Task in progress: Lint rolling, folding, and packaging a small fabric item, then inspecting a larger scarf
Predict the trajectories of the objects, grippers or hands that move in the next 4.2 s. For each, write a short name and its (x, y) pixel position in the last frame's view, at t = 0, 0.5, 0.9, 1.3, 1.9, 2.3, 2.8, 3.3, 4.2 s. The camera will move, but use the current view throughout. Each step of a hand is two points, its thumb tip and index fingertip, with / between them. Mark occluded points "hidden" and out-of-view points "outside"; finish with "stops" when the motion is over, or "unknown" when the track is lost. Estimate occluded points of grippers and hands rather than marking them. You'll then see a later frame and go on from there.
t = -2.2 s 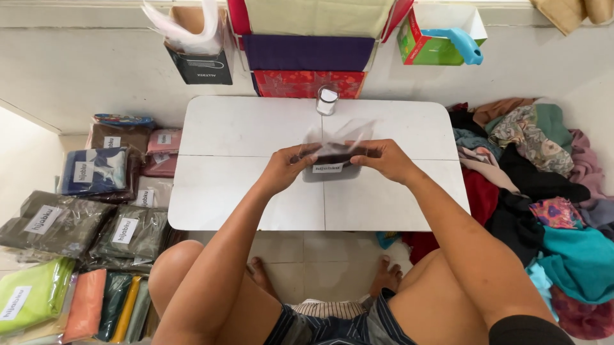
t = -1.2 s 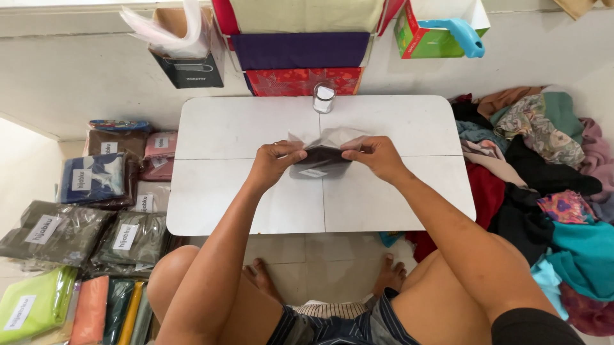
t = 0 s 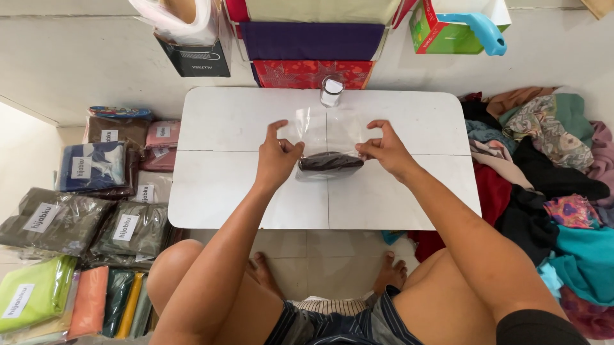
dark brown fabric in labeled clear bag: (330, 162) (328, 162) (328, 170) (325, 172) (324, 175) (328, 172) (316, 132) (64, 195) (49, 286)
left hand: (299, 149)/(285, 126) (318, 185)/(305, 144) (314, 170)/(303, 175) (321, 171)/(310, 142) (328, 189)/(316, 151) (317, 173)/(284, 149) (287, 132)/(288, 131) (22, 224)/(20, 218) (128, 242)/(113, 230)
right hand: (359, 149)/(367, 128) (343, 183)/(351, 150) (338, 162)/(349, 144) (335, 166)/(348, 137) (327, 175)/(332, 146) (338, 167)/(353, 149) (330, 118)/(341, 95) (335, 147)/(331, 138) (395, 153)/(396, 131)

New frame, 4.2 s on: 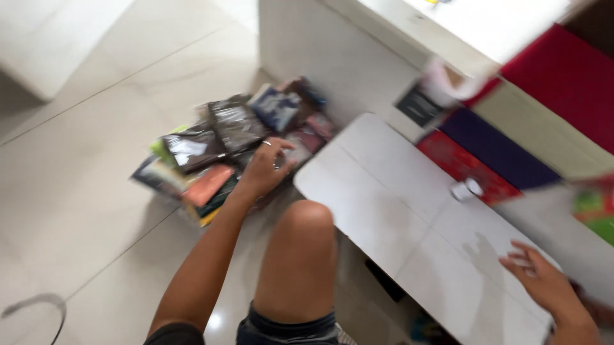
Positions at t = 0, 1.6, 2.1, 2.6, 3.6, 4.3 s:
left hand: (292, 164)/(291, 150) (404, 226)/(406, 219) (525, 310)/(559, 286) (484, 266)/(499, 254) (457, 262)/(461, 257) (455, 241)/(461, 241)
right hand: (504, 262)/(513, 247) outside outside (506, 300)/(515, 301) (466, 271)/(476, 281) (492, 271)/(499, 253)

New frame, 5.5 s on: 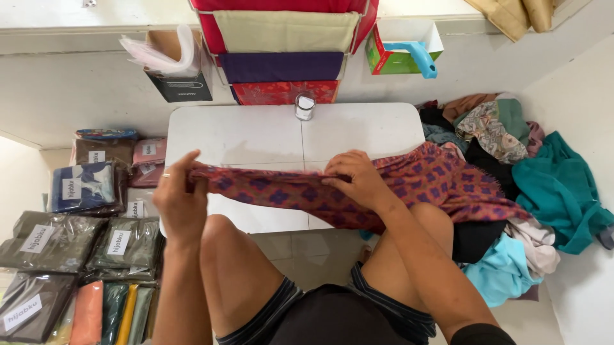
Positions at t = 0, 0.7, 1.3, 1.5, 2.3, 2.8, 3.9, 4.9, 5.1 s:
pink and purple patterned scarf: (384, 190) (306, 189) (313, 184) (312, 183) (295, 188) (303, 182) (337, 195) (332, 195) (328, 200)
left hand: (203, 172)/(198, 153) (86, 83)/(76, 69) (154, 86)/(154, 78) (163, 90)/(162, 86) (118, 104)/(112, 96) (118, 111)/(114, 101) (273, 158)/(277, 122) (258, 127)/(256, 120) (262, 122)/(262, 116)
right hand: (322, 182)/(326, 178) (347, 165)/(355, 168) (353, 125)/(355, 121) (345, 141)/(338, 141) (348, 149)/(353, 142) (357, 153)/(356, 149) (322, 158)/(320, 153) (327, 161)/(334, 154) (314, 191)/(336, 190)

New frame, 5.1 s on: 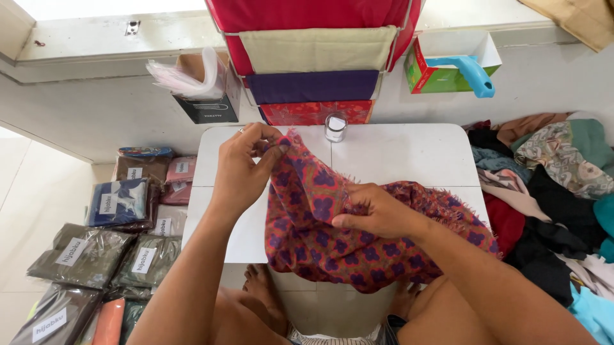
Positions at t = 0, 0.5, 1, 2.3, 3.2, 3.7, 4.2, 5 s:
pink and purple patterned scarf: (350, 235) (322, 198) (348, 239) (361, 219) (331, 196) (328, 190) (326, 191) (293, 232)
left hand: (283, 147)/(282, 141) (205, 117)/(208, 112) (278, 171)/(277, 163) (294, 196)/(287, 196) (201, 193)/(206, 194) (162, 164)/(152, 174) (172, 151)/(178, 163) (203, 146)/(195, 145)
right hand: (336, 223)/(361, 223) (322, 240)/(323, 229) (309, 229)/(324, 156) (414, 169)/(415, 166) unknown

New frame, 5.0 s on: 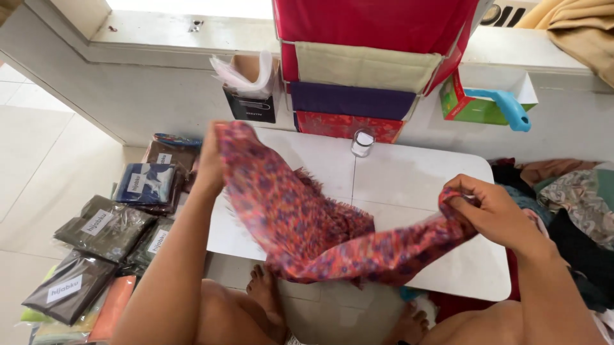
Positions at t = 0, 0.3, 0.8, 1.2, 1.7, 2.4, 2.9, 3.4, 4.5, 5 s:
pink and purple patterned scarf: (317, 230) (338, 224) (348, 231) (347, 227) (349, 236) (355, 233) (354, 224) (354, 228) (343, 224) (340, 229)
left hand: (241, 137)/(234, 134) (322, 179)/(321, 175) (326, 194)/(337, 163) (330, 179)/(337, 170) (349, 187)/(349, 180) (372, 205)/(378, 209) (337, 180)/(339, 187) (336, 189)/(328, 204) (326, 167)/(320, 175) (346, 174)/(341, 168)
right hand: (452, 204)/(442, 202) (389, 224)/(389, 213) (385, 221)/(383, 216) (392, 230)/(386, 226) (360, 228)/(361, 221) (393, 208)/(392, 201) (424, 202)/(422, 193) (437, 171)/(437, 191) (459, 161)/(450, 186) (392, 222)/(390, 217)

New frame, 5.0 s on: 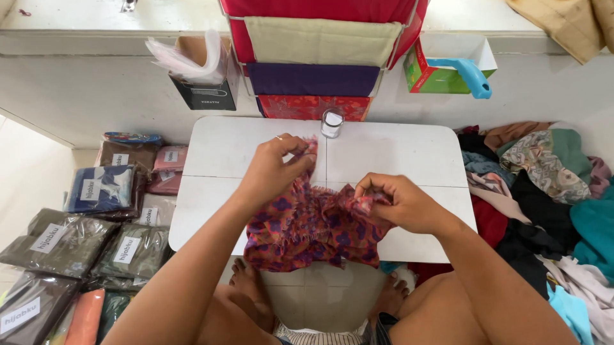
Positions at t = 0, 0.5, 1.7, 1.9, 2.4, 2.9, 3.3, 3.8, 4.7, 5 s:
pink and purple patterned scarf: (312, 220) (320, 223) (324, 217) (320, 211) (318, 217) (315, 226) (316, 227) (319, 223) stops
left hand: (314, 164)/(308, 158) (351, 184)/(351, 180) (329, 169)/(315, 157) (305, 154)/(290, 143) (284, 159)/(290, 158) (314, 181)/(315, 180) (320, 209)/(310, 195) (304, 173)/(303, 171) (316, 172)/(323, 144) (322, 169)/(328, 158)
right hand: (364, 208)/(361, 203) (361, 196)/(356, 195) (348, 211)/(345, 204) (350, 200)/(347, 193) (357, 190)/(356, 185) (361, 203)/(356, 200) (361, 199)/(357, 195) (366, 195)/(361, 191) stops

